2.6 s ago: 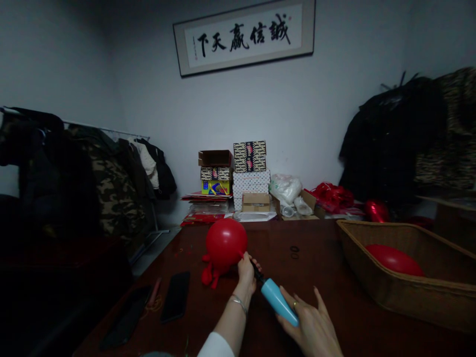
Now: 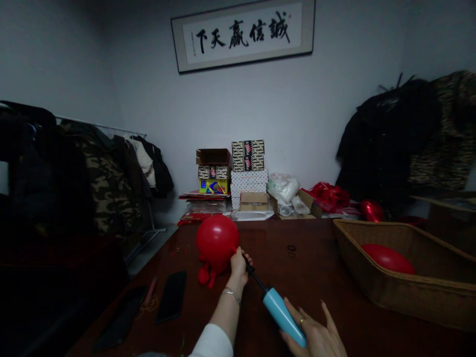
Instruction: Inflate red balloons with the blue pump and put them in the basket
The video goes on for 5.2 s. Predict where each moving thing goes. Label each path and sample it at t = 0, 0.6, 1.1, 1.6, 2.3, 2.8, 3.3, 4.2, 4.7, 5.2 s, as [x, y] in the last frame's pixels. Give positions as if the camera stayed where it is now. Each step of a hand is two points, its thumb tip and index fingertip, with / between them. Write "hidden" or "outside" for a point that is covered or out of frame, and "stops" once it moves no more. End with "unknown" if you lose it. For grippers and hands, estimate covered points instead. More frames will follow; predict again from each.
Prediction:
red balloon: [217, 239] [227, 245] [222, 240] [215, 240] [222, 244] [220, 243] [215, 242] [219, 250] stops
blue hand pump: [283, 315] [272, 298] [280, 310] [287, 321] [270, 297] [282, 314] [289, 323] [272, 303] [273, 304] [277, 310]
left hand: [241, 246]/[243, 253] [246, 251]/[249, 257] [244, 245]/[246, 253] [241, 242]/[243, 251] [246, 251]/[248, 257] [241, 247]/[243, 254] [241, 248]/[243, 253] [246, 255]/[248, 261] unknown
right hand: [289, 333]/[283, 299] [277, 310]/[274, 285] [285, 327]/[281, 296] [290, 335]/[285, 303] [276, 308]/[273, 284] [288, 332]/[283, 298] [292, 336]/[286, 303] [277, 317]/[273, 290] [278, 320]/[275, 290] [282, 326]/[276, 294]

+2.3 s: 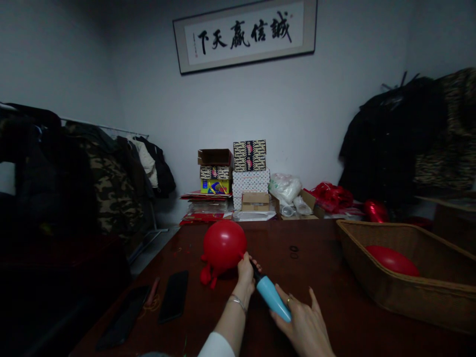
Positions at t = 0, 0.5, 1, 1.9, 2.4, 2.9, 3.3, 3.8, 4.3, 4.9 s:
red balloon: [225, 245] [223, 243] [217, 243] [221, 251] [221, 249] [221, 248] [220, 248] [223, 248] [231, 250] [242, 247]
blue hand pump: [273, 298] [285, 316] [293, 325] [275, 304] [275, 306] [279, 312] [290, 320] [316, 297] [325, 293] [326, 296]
right hand: [279, 310]/[276, 285] [291, 334]/[286, 300] [296, 338]/[289, 304] [280, 318]/[276, 291] [281, 321]/[277, 292] [285, 328]/[279, 296] [297, 338]/[289, 305] [319, 306]/[319, 287] [324, 298]/[329, 285] [327, 305]/[329, 285]

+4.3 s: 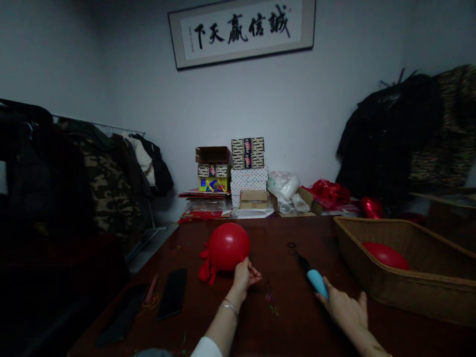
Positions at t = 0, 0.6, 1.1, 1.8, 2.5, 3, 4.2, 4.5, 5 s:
red balloon: [228, 247] [239, 244] [269, 261] [250, 293] [258, 282] [249, 275] [239, 285] stops
blue hand pump: [321, 288] [322, 291] [327, 297] stops
left hand: [248, 256]/[250, 266] [249, 257]/[247, 271] [264, 279]/[251, 288] [251, 277]/[261, 263] [248, 278]/[253, 265] [241, 276]/[249, 262] [242, 269]/[248, 260] [241, 266]/[247, 258] [239, 267]/[245, 259]
right hand: [321, 292]/[325, 280] [324, 299]/[325, 279] [257, 287]/[252, 255] [258, 292]/[261, 245] [252, 284]/[259, 252] [260, 287]/[262, 250] [249, 299]/[258, 246] [272, 276]/[271, 261] [276, 289]/[271, 283]

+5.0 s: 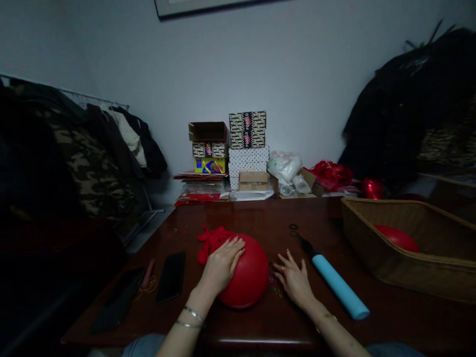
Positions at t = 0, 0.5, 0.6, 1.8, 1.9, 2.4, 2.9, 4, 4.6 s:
small purple rubber band: [272, 281] [273, 276] [275, 274] [245, 251] [243, 253] [245, 243] [246, 242] hidden hidden
right hand: [279, 272]/[273, 266] [278, 274]/[273, 277] [279, 271]/[274, 274] [249, 255]/[244, 255] [248, 257]/[245, 258] [251, 252]/[245, 242] [247, 250]/[243, 239] [237, 261]/[232, 248] [241, 260]/[237, 260]

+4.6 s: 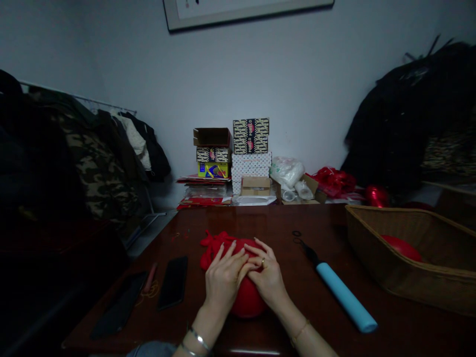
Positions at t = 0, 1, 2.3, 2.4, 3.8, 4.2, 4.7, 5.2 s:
red balloon: [245, 280] [246, 268] [248, 284] [247, 285] [241, 307] [237, 312] [241, 299] [251, 305]
left hand: [251, 267]/[250, 257] [242, 266]/[249, 258] [238, 273]/[248, 269] [236, 273]/[244, 269] [229, 274]/[225, 287] [228, 260]/[237, 249] [246, 275]/[245, 265] [243, 273]/[255, 262]
right hand: [246, 266]/[243, 266] [247, 267]/[240, 270] [248, 273]/[241, 277] [246, 274]/[240, 279] [242, 271]/[243, 275] [246, 266]/[242, 259] [248, 275]/[237, 271] [250, 268]/[241, 253]

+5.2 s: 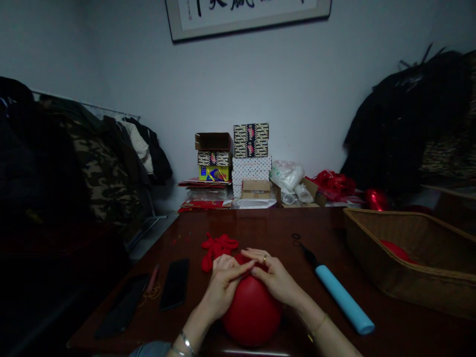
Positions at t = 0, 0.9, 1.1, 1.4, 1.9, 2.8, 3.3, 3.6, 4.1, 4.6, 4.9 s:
red balloon: [251, 304] [253, 310] [251, 302] [242, 301] [239, 292] [250, 280] [239, 291] [243, 287] [234, 295] [238, 293] [238, 293]
small purple rubber band: hidden [236, 263] [240, 264] [236, 263] [240, 269] [232, 273] [236, 267] [234, 269] [228, 267] [229, 270] hidden
left hand: [243, 274]/[255, 263] [234, 264]/[238, 259] [236, 270]/[240, 265] [234, 262]/[234, 262] [232, 273]/[237, 267] [226, 270]/[229, 270] [232, 275]/[237, 267] [229, 274]/[235, 270] [224, 267]/[226, 265] [237, 273]/[238, 252] [228, 271]/[234, 257]
right hand: [250, 269]/[241, 254] [249, 274]/[238, 273] [248, 258]/[244, 246] [239, 270]/[239, 259] [238, 268]/[236, 271] [238, 276]/[232, 276] [241, 269]/[238, 271] [240, 271]/[235, 273] [238, 270]/[233, 270] [235, 269]/[228, 267] [234, 271]/[229, 268]

